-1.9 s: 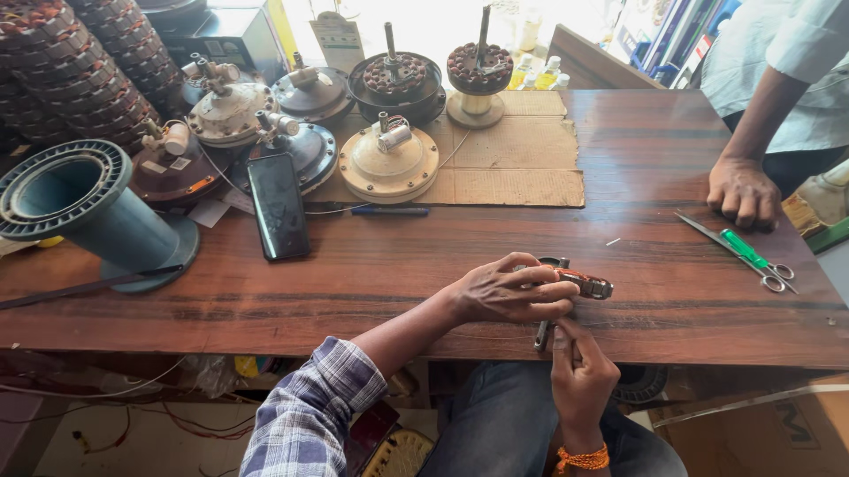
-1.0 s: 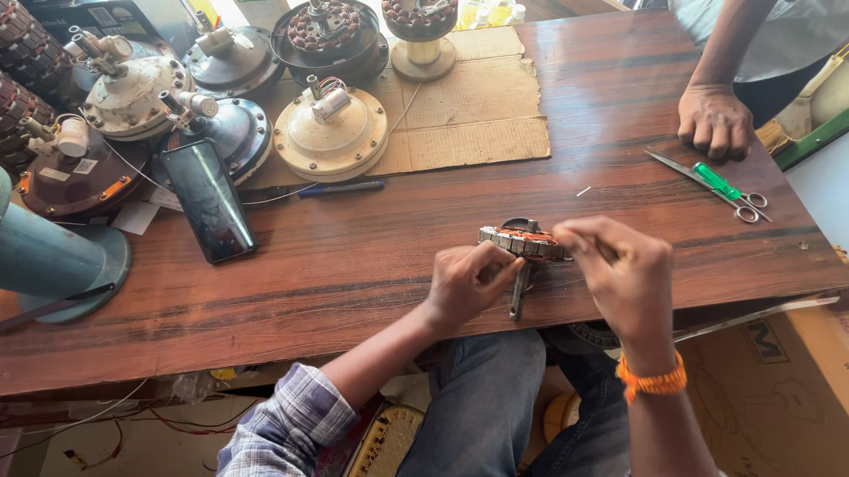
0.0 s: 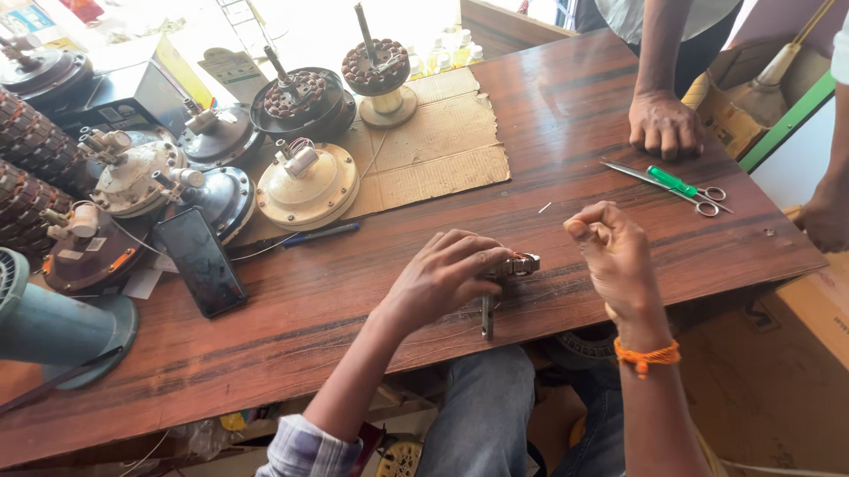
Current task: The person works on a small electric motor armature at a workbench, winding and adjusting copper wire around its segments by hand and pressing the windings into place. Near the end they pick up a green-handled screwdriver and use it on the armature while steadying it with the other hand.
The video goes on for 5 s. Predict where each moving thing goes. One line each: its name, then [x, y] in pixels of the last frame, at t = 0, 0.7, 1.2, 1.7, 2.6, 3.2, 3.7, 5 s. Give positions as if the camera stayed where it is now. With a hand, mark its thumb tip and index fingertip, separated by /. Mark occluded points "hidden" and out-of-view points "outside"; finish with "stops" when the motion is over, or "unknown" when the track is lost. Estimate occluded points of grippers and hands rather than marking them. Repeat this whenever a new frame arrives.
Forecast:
copper-wound motor armature with shaft: [496, 265] [495, 262] [481, 257] [466, 249] [467, 256] [477, 252] [490, 251] [486, 250]
left hand: [501, 291]/[513, 248] [499, 277]/[506, 241] [487, 279]/[495, 244] [473, 270]/[478, 238] [476, 278]/[483, 241] [479, 279]/[487, 238] [485, 279]/[495, 243] [484, 267]/[499, 233]
right hand: [569, 220]/[573, 224] [589, 242]/[584, 242] [564, 271]/[562, 266] [526, 281]/[510, 268] [510, 285]/[500, 266] [509, 286]/[497, 268] [514, 289]/[501, 268] [516, 288]/[502, 269]

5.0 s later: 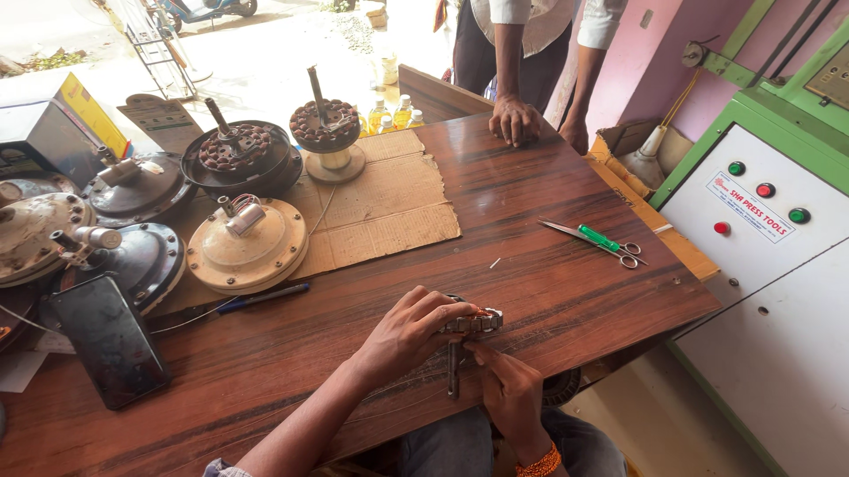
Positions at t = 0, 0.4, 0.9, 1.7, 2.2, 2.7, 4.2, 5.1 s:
copper-wound motor armature with shaft: [460, 322] [461, 330] [462, 332] [448, 331] [440, 327] [447, 326] [455, 331] [452, 331]
thin copper wire strand: hidden hidden hidden [455, 317] [451, 297] [446, 289] [452, 363] hidden
left hand: [459, 340]/[474, 305] [447, 350]/[485, 344] [459, 354]/[465, 359] [447, 350]/[435, 354] [442, 347]/[425, 350] [443, 348]/[429, 349] [455, 352]/[467, 317] [454, 367]/[461, 363]
right hand: [487, 357]/[473, 338] [491, 362]/[479, 344] [499, 381]/[487, 360] [464, 310]/[464, 304] [455, 279]/[458, 278] [448, 270]/[452, 269] [482, 356]/[484, 361] [500, 386]/[495, 387]

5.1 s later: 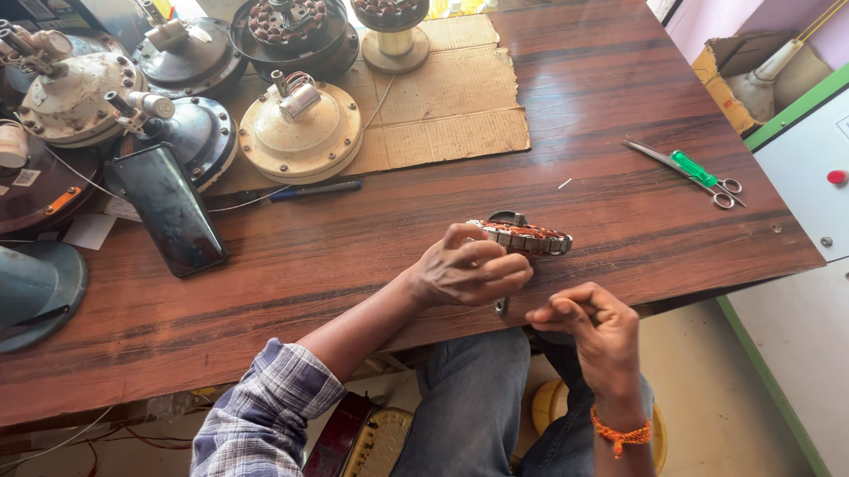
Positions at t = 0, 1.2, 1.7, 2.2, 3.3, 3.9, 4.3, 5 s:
copper-wound motor armature with shaft: [520, 237] [515, 234] [521, 234] [518, 235] [521, 239] [513, 237] [496, 233] [518, 242]
left hand: [516, 274]/[526, 270] [521, 267]/[535, 212] [522, 254]/[534, 216] [519, 253]/[535, 219] [514, 260]/[547, 260] [510, 262]/[495, 270] [489, 249]/[475, 257] [520, 258]/[533, 220]
right hand: [560, 299]/[553, 300] [563, 193]/[558, 195] [597, 266]/[591, 259] [560, 284]/[542, 262] [544, 279]/[542, 271] [536, 263]/[543, 254] [506, 204]/[505, 201] [553, 262]/[554, 255]

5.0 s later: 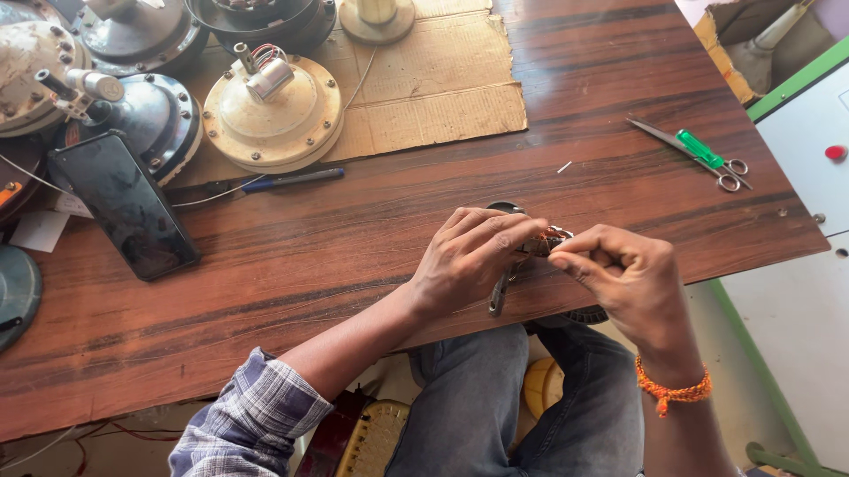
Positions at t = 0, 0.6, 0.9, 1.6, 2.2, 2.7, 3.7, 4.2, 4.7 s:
copper-wound motor armature with shaft: [523, 241] [518, 237] [520, 240] [515, 239] [503, 234] [516, 238] stops
left hand: [524, 257]/[540, 219] [519, 255]/[536, 221] [516, 268]/[547, 260] [508, 263]/[489, 279] [501, 251]/[476, 271] [523, 282]/[527, 215] [519, 264]/[531, 220] [523, 260]/[528, 218] [516, 260]/[528, 218]
right hand: [559, 260]/[560, 253] [538, 265]/[539, 251] [525, 281]/[524, 274] [530, 260]/[538, 250] [516, 205]/[515, 204] [529, 216]/[526, 208] [566, 255]/[566, 249] [539, 268]/[537, 254] [538, 275]/[529, 260]

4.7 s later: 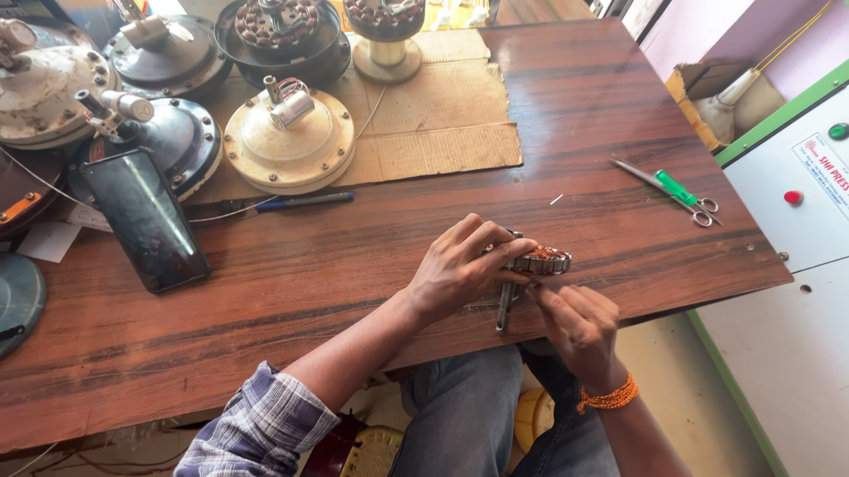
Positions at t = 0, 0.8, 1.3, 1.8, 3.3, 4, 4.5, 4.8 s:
left hand: [521, 280]/[533, 241] [521, 294]/[529, 290] [522, 301]/[531, 291] [530, 294]/[521, 289] [520, 288]/[514, 237] [519, 289]/[516, 231] [512, 290]/[522, 249] [512, 289]/[519, 248]
right hand: [539, 295]/[532, 281] [554, 322]/[543, 305] [553, 328]/[552, 313] [531, 265]/[537, 258] [525, 241]/[521, 236] [522, 233]/[518, 226] [554, 262]/[555, 257] [535, 288]/[539, 278]

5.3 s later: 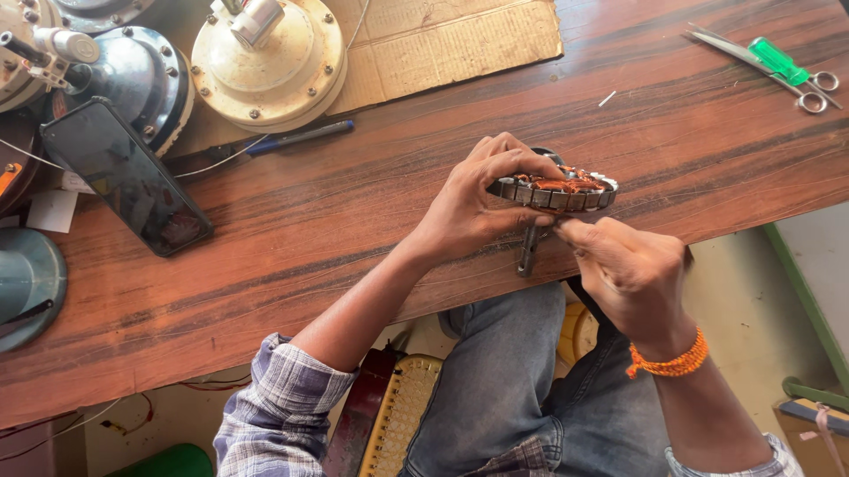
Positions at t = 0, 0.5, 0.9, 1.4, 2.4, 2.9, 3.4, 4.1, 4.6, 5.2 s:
copper-wound motor armature with shaft: [552, 191] [554, 193] [554, 193] [556, 194] [536, 195] [559, 202] [578, 181] [575, 176] [573, 185] [558, 182]
left hand: [549, 224]/[555, 177] [547, 210]/[546, 178] [549, 211]/[536, 172] [554, 244]/[560, 239] [529, 215]/[522, 209] [577, 222]/[583, 161] [600, 205]/[615, 158] [565, 217]/[596, 214] [596, 221]/[569, 225] [555, 210]/[547, 221]
right hand: [570, 235]/[563, 222] [573, 236]/[561, 219] [586, 241]/[559, 215] [594, 263]/[570, 242] [564, 153]/[559, 150] [616, 201]/[614, 191] [613, 206]/[614, 190] [585, 238]/[580, 229] [646, 262]/[648, 243] [571, 151]/[568, 146]

